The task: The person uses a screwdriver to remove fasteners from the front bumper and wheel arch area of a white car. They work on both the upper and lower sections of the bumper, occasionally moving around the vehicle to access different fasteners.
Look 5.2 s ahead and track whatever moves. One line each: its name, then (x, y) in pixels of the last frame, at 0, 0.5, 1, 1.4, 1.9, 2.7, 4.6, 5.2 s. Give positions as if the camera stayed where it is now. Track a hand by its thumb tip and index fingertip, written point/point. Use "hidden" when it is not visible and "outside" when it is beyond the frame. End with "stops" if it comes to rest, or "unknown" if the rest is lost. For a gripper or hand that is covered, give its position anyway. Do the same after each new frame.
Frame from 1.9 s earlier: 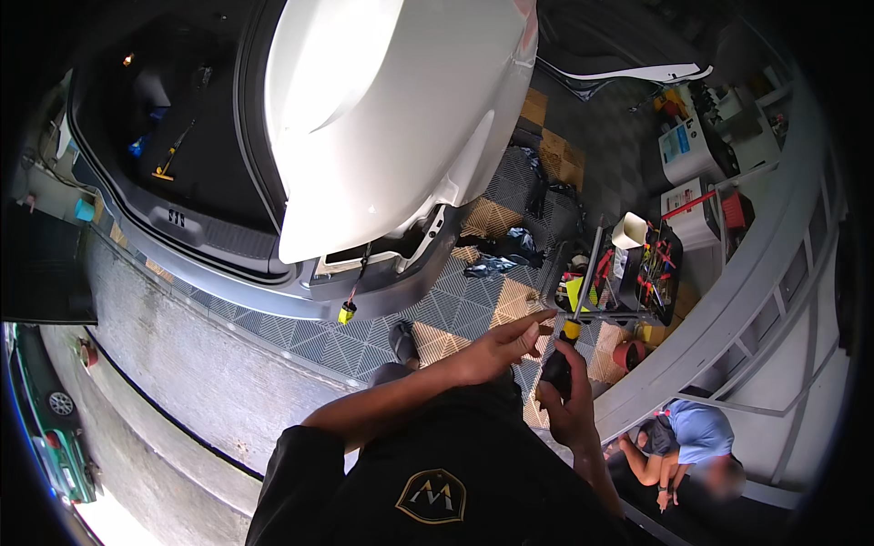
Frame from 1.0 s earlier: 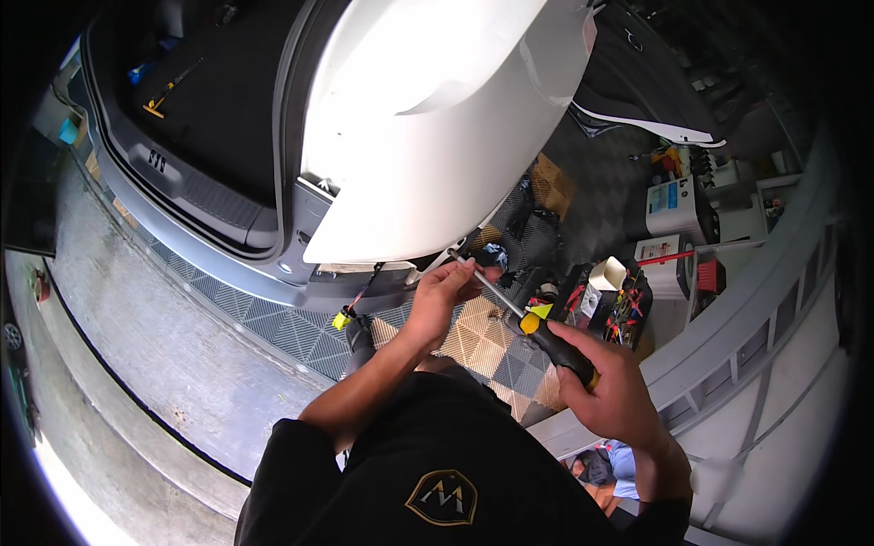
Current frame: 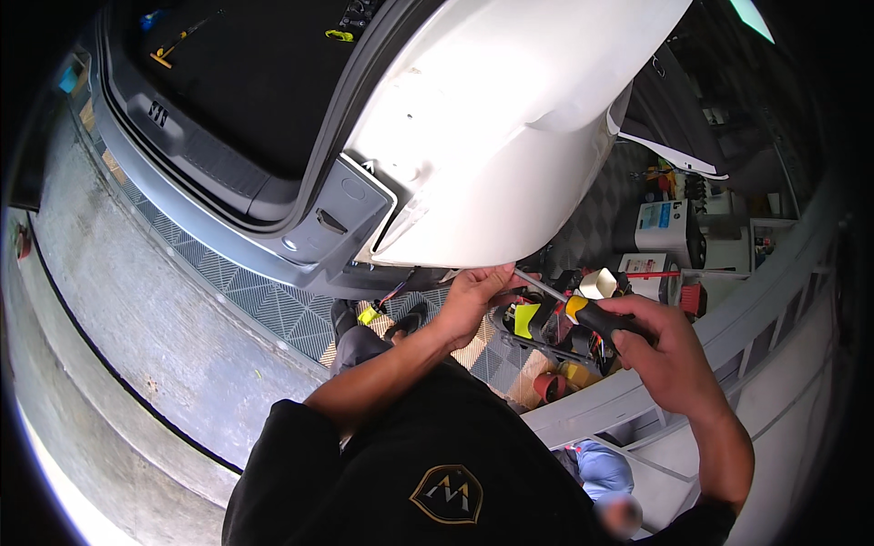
black and yellow Stanley screwdriver: (582, 310) (578, 306) (563, 301) (579, 295) (566, 306) (193, 234) hidden hidden
black rolling tool cart: (569, 317) (569, 317) (569, 317) (569, 317) (569, 317) (569, 317) (563, 325) (550, 337)
left hand: (505, 259)/(520, 279) (504, 261)/(521, 276) (501, 262)/(520, 260) (507, 269)/(524, 261) (502, 269)/(520, 265) (158, 224)/(172, 224) (441, 277)/(436, 277) (579, 131)/(573, 124)
right hand: (620, 334)/(606, 308) (616, 336)/(603, 303) (595, 347)/(578, 299) (604, 333)/(590, 288) (602, 357)/(573, 308) (503, 366)/(500, 348) (575, 319)/(576, 325) (575, 328)/(576, 329)

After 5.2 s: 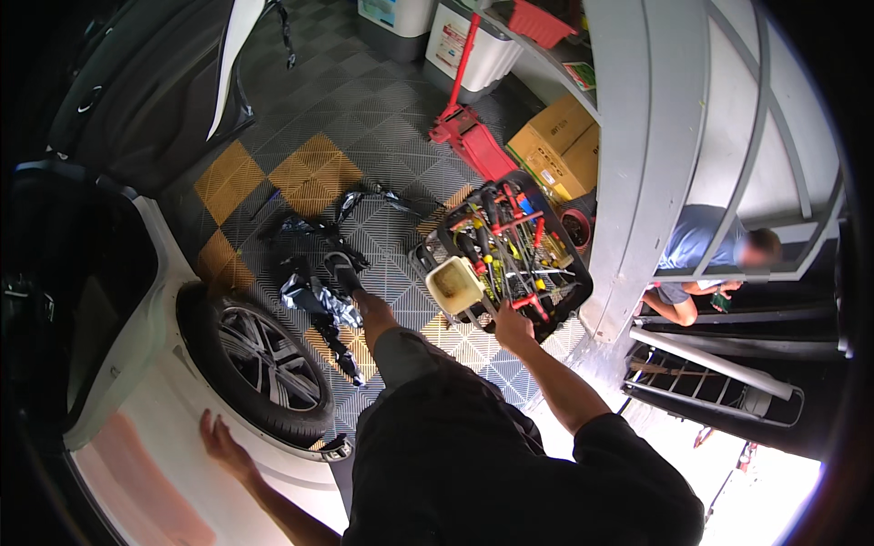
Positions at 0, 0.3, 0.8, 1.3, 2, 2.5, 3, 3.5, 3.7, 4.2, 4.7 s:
yellow and black Lotus screwdriver: hidden hidden (235, 296) (235, 296) (270, 263) (288, 213) (555, 252) hidden hidden hidden (446, 539)
black rolling tool cart: (508, 257) (485, 261) stops
long dark tool with blue end: (265, 203) (265, 203) (265, 203) (259, 217) (290, 210) (353, 198) (565, 236) hidden hidden hidden hidden
left hand: (217, 422)/(208, 411) (116, 402)/(111, 391) (169, 357)/(143, 358) (174, 353)/(152, 357) (170, 355)/(147, 369) (150, 315)/(129, 316) (353, 411)/(340, 402) (449, 502)/(428, 498) (475, 521)/(452, 518) outside outside
right hand: (503, 321)/(506, 310) (456, 270)/(480, 268) (304, 209)/(307, 205) (274, 216)/(272, 212) (281, 264)/(288, 260) (297, 228)/(304, 228) (545, 269)/(557, 249) (513, 265)/(521, 258) (539, 279)/(543, 272) (532, 406)/(539, 403) (451, 525)/(448, 518)

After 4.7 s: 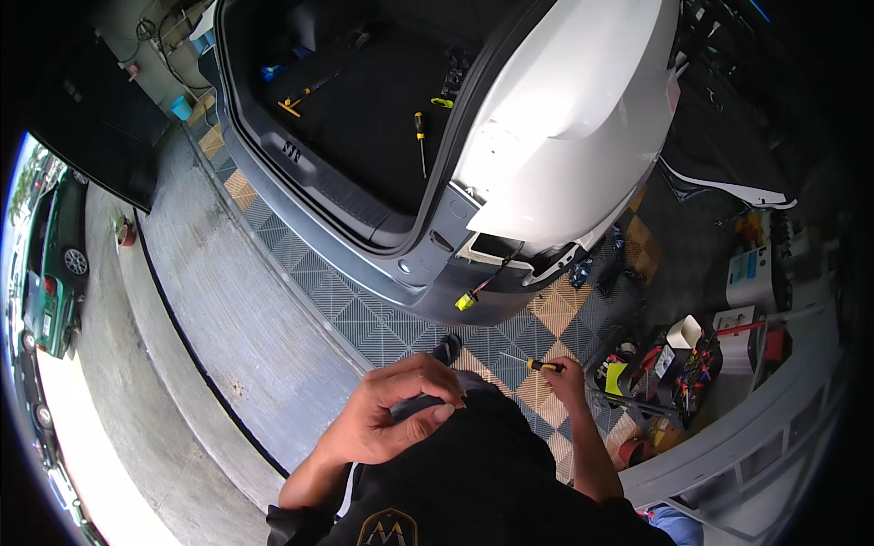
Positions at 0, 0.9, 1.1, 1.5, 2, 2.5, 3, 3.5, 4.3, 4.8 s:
yellow and black Lotus screwdriver: (535, 364) (465, 404) (451, 410) (438, 407) (436, 400) (428, 400) (429, 402) (425, 400) (428, 383) (434, 384)
left hand: (450, 414)/(455, 405) (110, 373)/(144, 388) (101, 347)/(126, 362) (88, 318)/(108, 334) (85, 310)/(103, 324) (106, 295)/(128, 312) (286, 246)/(303, 248) (196, 261)/(217, 254) (260, 265)/(262, 282) (340, 287)/(339, 310)
right hand: (543, 370)/(548, 366) (471, 414)/(476, 418) (457, 419)/(462, 423) (446, 417)/(450, 421) (444, 410)/(449, 416) (438, 411)/(443, 417) (439, 412)/(444, 417) (439, 408)/(445, 413) (444, 391)/(450, 395) (449, 392)/(452, 398)

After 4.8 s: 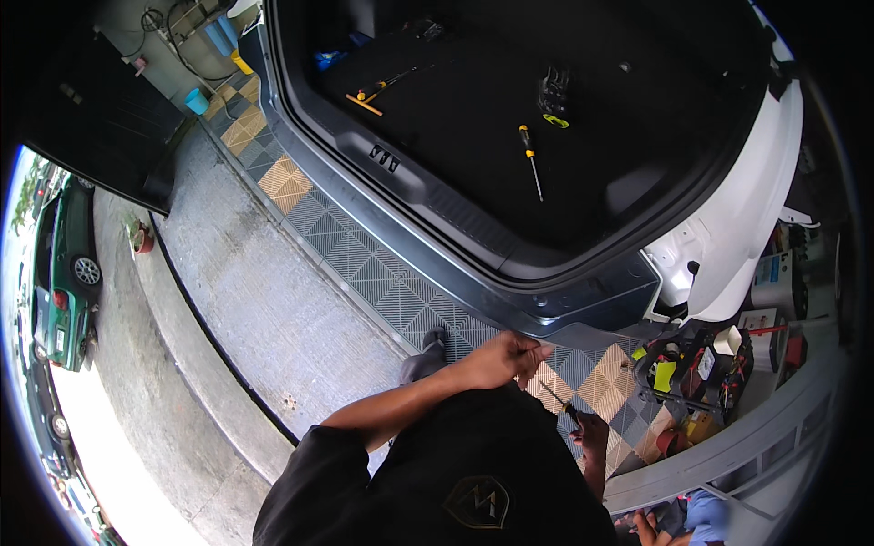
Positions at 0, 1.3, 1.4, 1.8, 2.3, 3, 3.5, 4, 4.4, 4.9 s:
yellow and black Lotus screwdriver: (571, 409) (614, 384) (632, 402) (702, 391) (707, 352) (713, 337) (727, 327) (723, 327) (733, 326) (731, 326)
left hand: (549, 354)/(538, 373) (607, 321)/(608, 334) (620, 339)/(620, 352) (692, 341)/(693, 348) (691, 319)/(693, 323) (690, 314)/(693, 322) (696, 347)/(702, 328) (715, 331)/(722, 317) (725, 333)/(732, 313) (716, 328)/(721, 317)
right hand: (579, 413)/(577, 417) (622, 413)/(620, 398) (647, 431)/(642, 418) (715, 419)/(714, 409) (722, 372)/(722, 363) (733, 349)/(734, 345) (736, 340)/(740, 330) (741, 328)/(751, 321) (736, 337)/(748, 324) (726, 337)/(738, 327)

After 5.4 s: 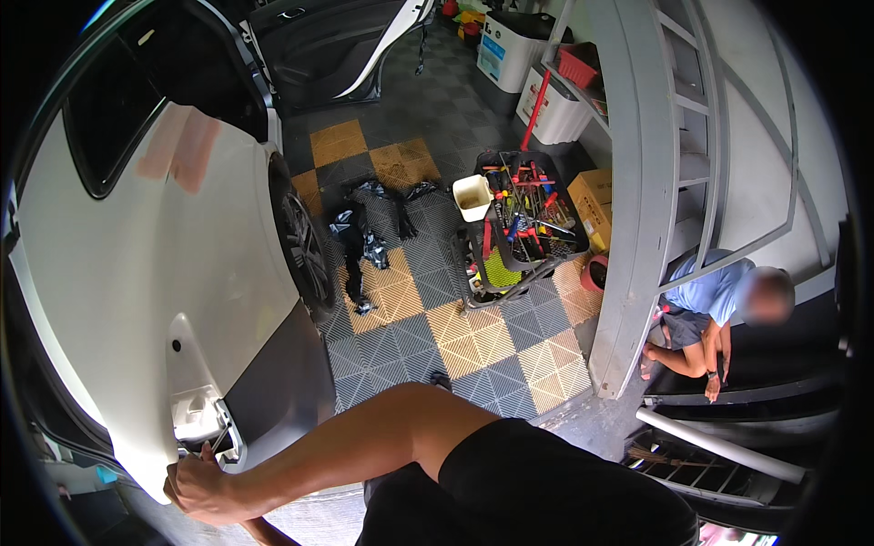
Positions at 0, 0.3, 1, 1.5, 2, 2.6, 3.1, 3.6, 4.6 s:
yellow and black Lotus screwdriver: (209, 453) (198, 461) (188, 473) (193, 470) (213, 441) (202, 457) (190, 461) (193, 472) (198, 469)
black rolling tool cart: (519, 224) (519, 224) (516, 231) (492, 303) (476, 330) stops
left hand: (215, 462)/(188, 455) (206, 458)/(195, 450) (193, 469)/(184, 458) (199, 467)/(191, 455) (230, 442)/(206, 438) (217, 449)/(203, 438) (209, 443)/(195, 436) (213, 451)/(198, 443) (226, 422)/(217, 419)
right hand: (196, 489)/(176, 462) (241, 414)/(214, 380) (508, 274)/(509, 272) (481, 366)/(491, 363) (350, 420)/(352, 383) (194, 474)/(171, 448) (196, 477)/(171, 463) (199, 480)/(179, 477) (218, 466)/(195, 464)

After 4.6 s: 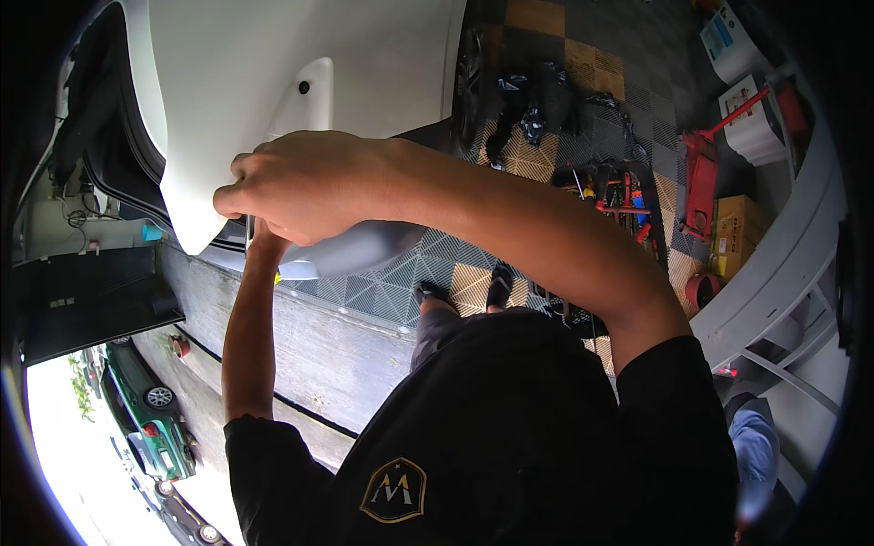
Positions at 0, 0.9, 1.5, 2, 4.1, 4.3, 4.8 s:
yellow and black Lotus screwdriver: (250, 221) (638, 272) (342, 255) (284, 299) (401, 256) (434, 249) (497, 168)
left hand: (311, 188)/(302, 183) (493, 230)/(489, 228) (303, 276)/(307, 261) (262, 263)/(259, 248) (358, 269)/(360, 261) (376, 244)/(382, 247) (433, 170)/(439, 179)
right hand: (279, 216)/(252, 204) (678, 289)/(686, 269) (366, 258)/(363, 219) (297, 333)/(304, 304) (421, 256)/(432, 233) (475, 240)/(480, 232) (534, 148)/(528, 152)

